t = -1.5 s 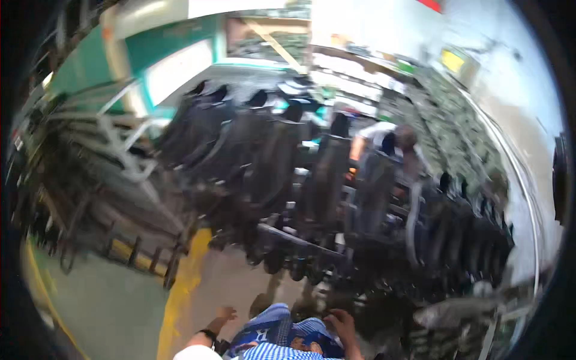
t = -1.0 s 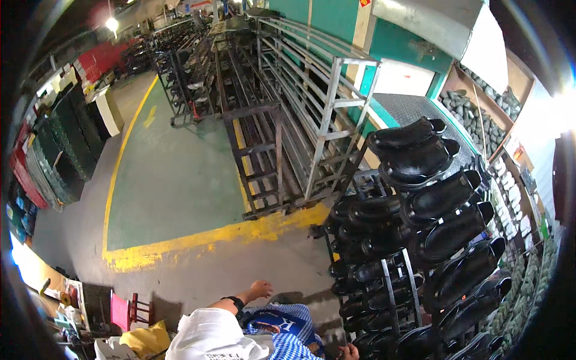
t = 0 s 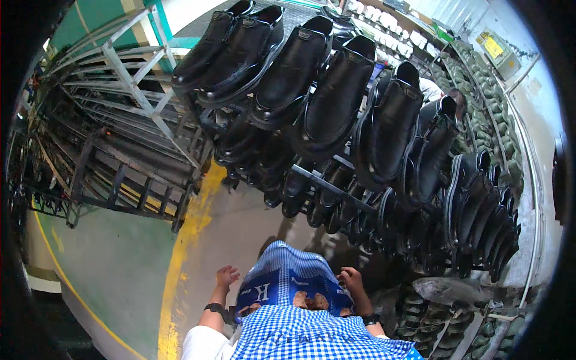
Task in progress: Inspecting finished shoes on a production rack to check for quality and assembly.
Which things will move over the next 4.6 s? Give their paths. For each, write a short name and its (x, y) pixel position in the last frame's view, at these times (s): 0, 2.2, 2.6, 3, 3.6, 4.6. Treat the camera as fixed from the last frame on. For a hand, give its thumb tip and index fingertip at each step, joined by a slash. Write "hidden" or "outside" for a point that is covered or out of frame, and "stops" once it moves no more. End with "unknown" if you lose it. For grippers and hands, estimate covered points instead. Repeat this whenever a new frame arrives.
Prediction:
black leather shoe: (241, 138) (218, 127) (223, 126) (224, 126) hidden (228, 129)
black leather shoe: (275, 157) (275, 157) (275, 157) (275, 157) (252, 138) (279, 136)
left hand: (229, 267)/(231, 266) (211, 135)/(212, 143) (212, 137)/(215, 146) (211, 136)/(214, 145) (228, 137)/(225, 149) (260, 145)/(251, 150)
right hand: (342, 271)/(342, 268) (243, 119)/(249, 111) (250, 117)/(252, 112) (260, 106)/(266, 104) (237, 114)/(244, 115) (277, 120)/(280, 112)

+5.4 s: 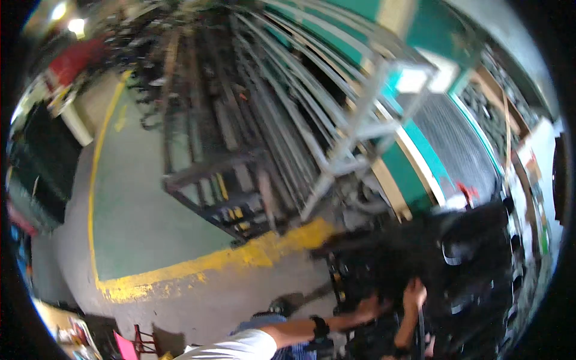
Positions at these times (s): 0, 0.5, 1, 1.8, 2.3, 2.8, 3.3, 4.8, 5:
left hand: (393, 302)/(377, 289) (389, 303)/(376, 286) (389, 303)/(376, 287) (392, 301)/(379, 282) (390, 302)/(377, 284) (390, 301)/(378, 283) (387, 303)/(377, 286) (366, 342)/(363, 339) outside
right hand: (410, 281)/(410, 281) (420, 291)/(423, 288) (412, 279)/(416, 281) (422, 276)/(419, 280) (414, 280)/(415, 287) (410, 275)/(425, 262) (412, 273)/(419, 265) outside outside

